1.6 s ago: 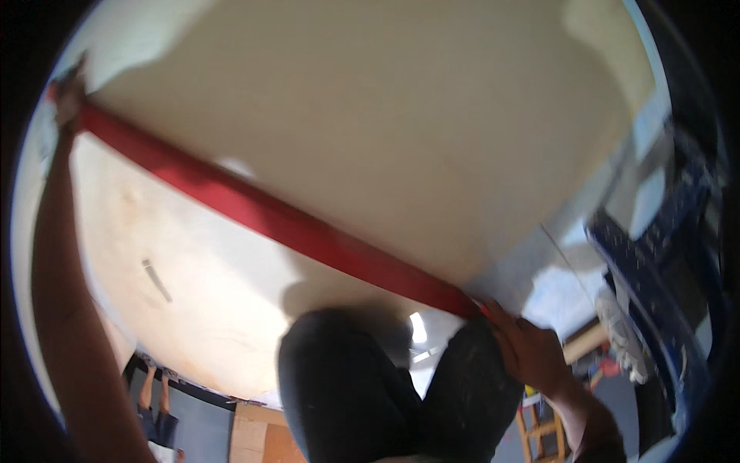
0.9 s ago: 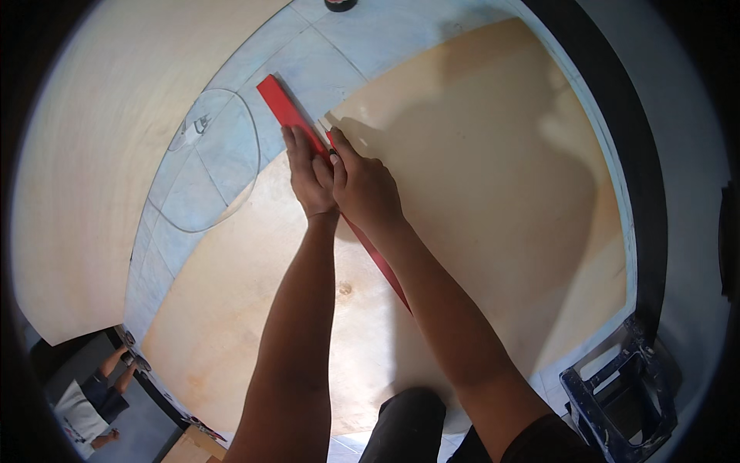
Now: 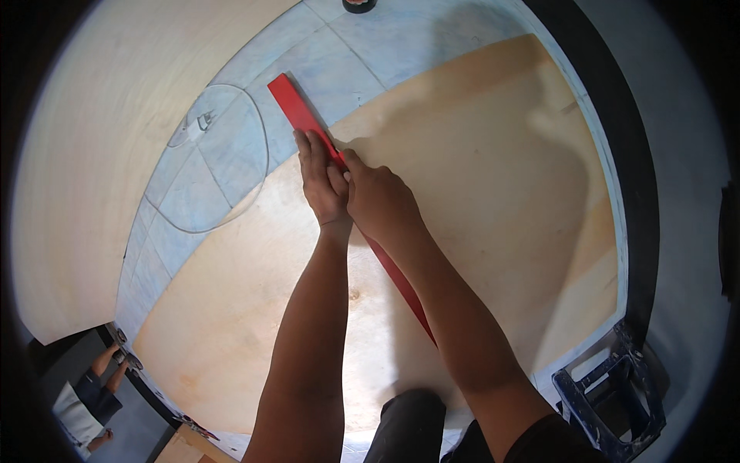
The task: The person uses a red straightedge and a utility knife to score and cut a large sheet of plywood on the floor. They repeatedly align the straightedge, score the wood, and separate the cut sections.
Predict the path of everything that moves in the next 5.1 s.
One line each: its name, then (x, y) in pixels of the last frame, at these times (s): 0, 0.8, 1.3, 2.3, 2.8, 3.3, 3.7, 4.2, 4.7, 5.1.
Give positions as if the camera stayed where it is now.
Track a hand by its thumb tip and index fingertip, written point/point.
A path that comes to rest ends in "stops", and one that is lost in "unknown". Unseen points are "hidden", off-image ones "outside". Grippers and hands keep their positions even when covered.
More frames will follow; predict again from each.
long red straightedge: (395, 275) (385, 245) (418, 281) (428, 335) (431, 341) (433, 347) (457, 328) (408, 330) stops
red utility knife: (340, 159) (376, 217) (413, 281) (475, 382) (487, 405) (507, 409) (540, 373) (531, 368) (531, 372) (531, 375)
left hand: (329, 160)/(310, 131) (326, 158)/(307, 130) (358, 145)/(302, 126) (320, 117)/(270, 101) unknown
right hand: (346, 179)/(352, 157) (380, 236)/(384, 211) (414, 294)/(416, 263) (477, 398)/(480, 377) (493, 418)/(493, 400) (505, 413)/(516, 394) (528, 378)/(539, 370) (523, 366)/(536, 368) (526, 361)/(559, 350) (460, 385)/(488, 350)

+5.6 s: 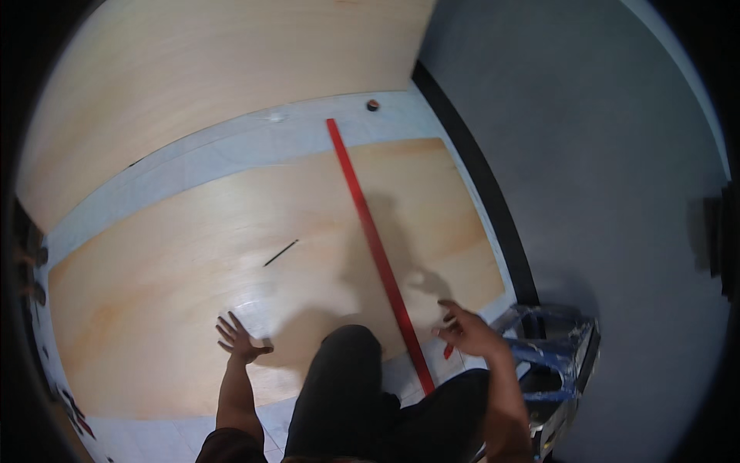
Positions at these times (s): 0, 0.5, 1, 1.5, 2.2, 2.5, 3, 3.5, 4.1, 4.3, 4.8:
long red straightedge: (385, 272) (391, 288) (356, 297) (360, 305) stops
large plywood sheet: (295, 266) (295, 266) (295, 266) (295, 266) (353, 283) (359, 283) (375, 276) (368, 275) (361, 279) (362, 276) (377, 280)
left hand: (271, 353)/(226, 315) (265, 352)/(223, 312) (254, 349)/(216, 311) (348, 315)/(336, 268) unknown
right hand: (433, 330)/(441, 305) (390, 324)/(410, 311) (360, 325)/(369, 317) (458, 272)/(481, 270) (469, 256)/(494, 252) (483, 250)/(502, 253) (494, 240)/(509, 254) (489, 242)/(501, 256) (485, 245)/(499, 253) (486, 244)/(500, 254) (494, 243)/(510, 253)

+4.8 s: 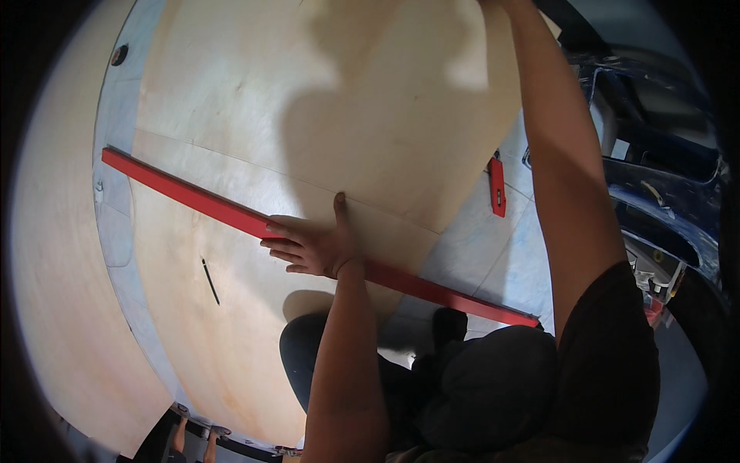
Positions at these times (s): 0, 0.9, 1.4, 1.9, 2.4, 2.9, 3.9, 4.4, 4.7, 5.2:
large plywood sheet: (275, 243) (224, 252) (224, 252) (233, 239) (222, 248) (253, 234) (260, 230) stops
left hand: (341, 195)/(266, 229) (347, 195)/(272, 221) (342, 198)/(269, 226) (340, 197)/(282, 211) unknown
right hand: outside (506, 177)/(521, 154) (442, 37)/(474, 7) outside outside outside (287, 6)/outside (233, 89)/(234, 50) (229, 92)/(229, 55) (241, 95)/(240, 56)

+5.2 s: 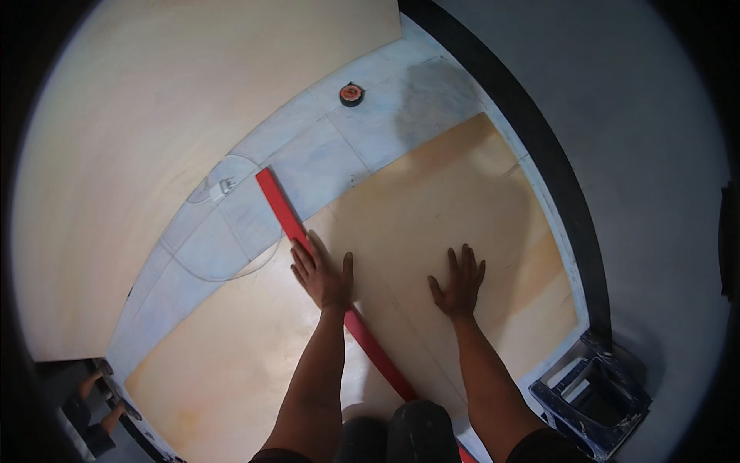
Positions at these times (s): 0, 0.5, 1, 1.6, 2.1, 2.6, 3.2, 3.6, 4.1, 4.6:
large plywood sheet: (335, 341) (335, 341) (340, 332) (332, 326) (343, 333) (331, 325) (334, 324) (349, 337) (341, 330) (339, 329)
left hand: (347, 256)/(307, 235) (349, 259)/(313, 239) (354, 259)/(327, 241) unknown
right hand: (430, 276)/(451, 250) (467, 198)/(500, 179) (483, 137)/(506, 138) (499, 124)/(533, 125) (489, 131)/(515, 137) (508, 115)/(545, 123) (508, 115)/(540, 125) (529, 175)/(543, 190) (550, 175)/(571, 189) (553, 174)/(574, 191)

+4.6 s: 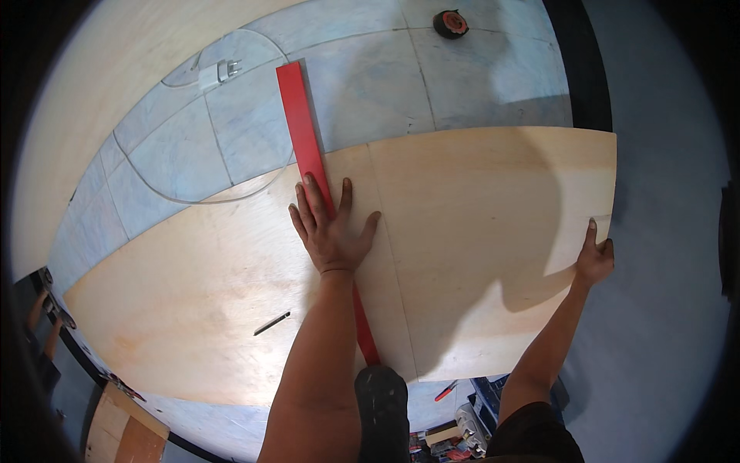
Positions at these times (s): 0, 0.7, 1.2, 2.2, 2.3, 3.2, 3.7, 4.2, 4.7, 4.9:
red utility knife: (445, 391) (445, 391) (445, 391) (445, 391) (445, 391) (445, 388) (452, 312) (377, 154) stops
left hand: (374, 216)/(347, 181) (373, 214)/(345, 179) (375, 216)/(348, 180) (373, 214)/(345, 179) (372, 213)/(344, 178) (355, 180)/(331, 142) (358, 193)/(339, 161) (364, 196)/(345, 164) stops
right hand: (592, 221)/(597, 242) (575, 209)/(583, 230) (596, 226)/(601, 245) (576, 207)/(582, 224) (564, 199)/(573, 214) (435, 386)/(450, 390) (434, 302)/(451, 283) (375, 168)/(385, 137) stops

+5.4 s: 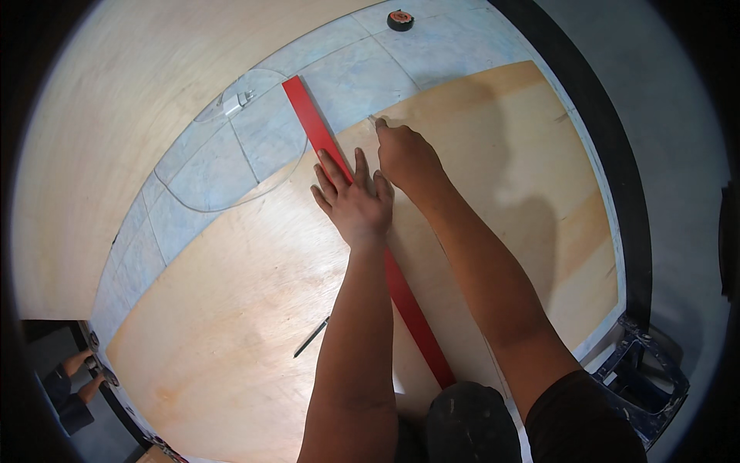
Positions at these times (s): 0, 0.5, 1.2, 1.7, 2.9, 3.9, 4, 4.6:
red utility knife: (382, 131) (383, 134) (397, 156) (413, 182) (434, 225) (458, 271) (460, 277) (474, 305)
left hand: (378, 174)/(357, 151) (377, 173)/(357, 150) (371, 173)/(356, 150) (371, 172)/(356, 149) (409, 179)/(354, 148) (407, 178)/(354, 146) stops
right hand: (388, 143)/(385, 128) (389, 149)/(393, 137) (405, 171)/(401, 146) (423, 201)/(419, 172) (440, 250)/(438, 210) (461, 298)/(462, 261) (463, 303)/(464, 267) (477, 334)/(476, 298)

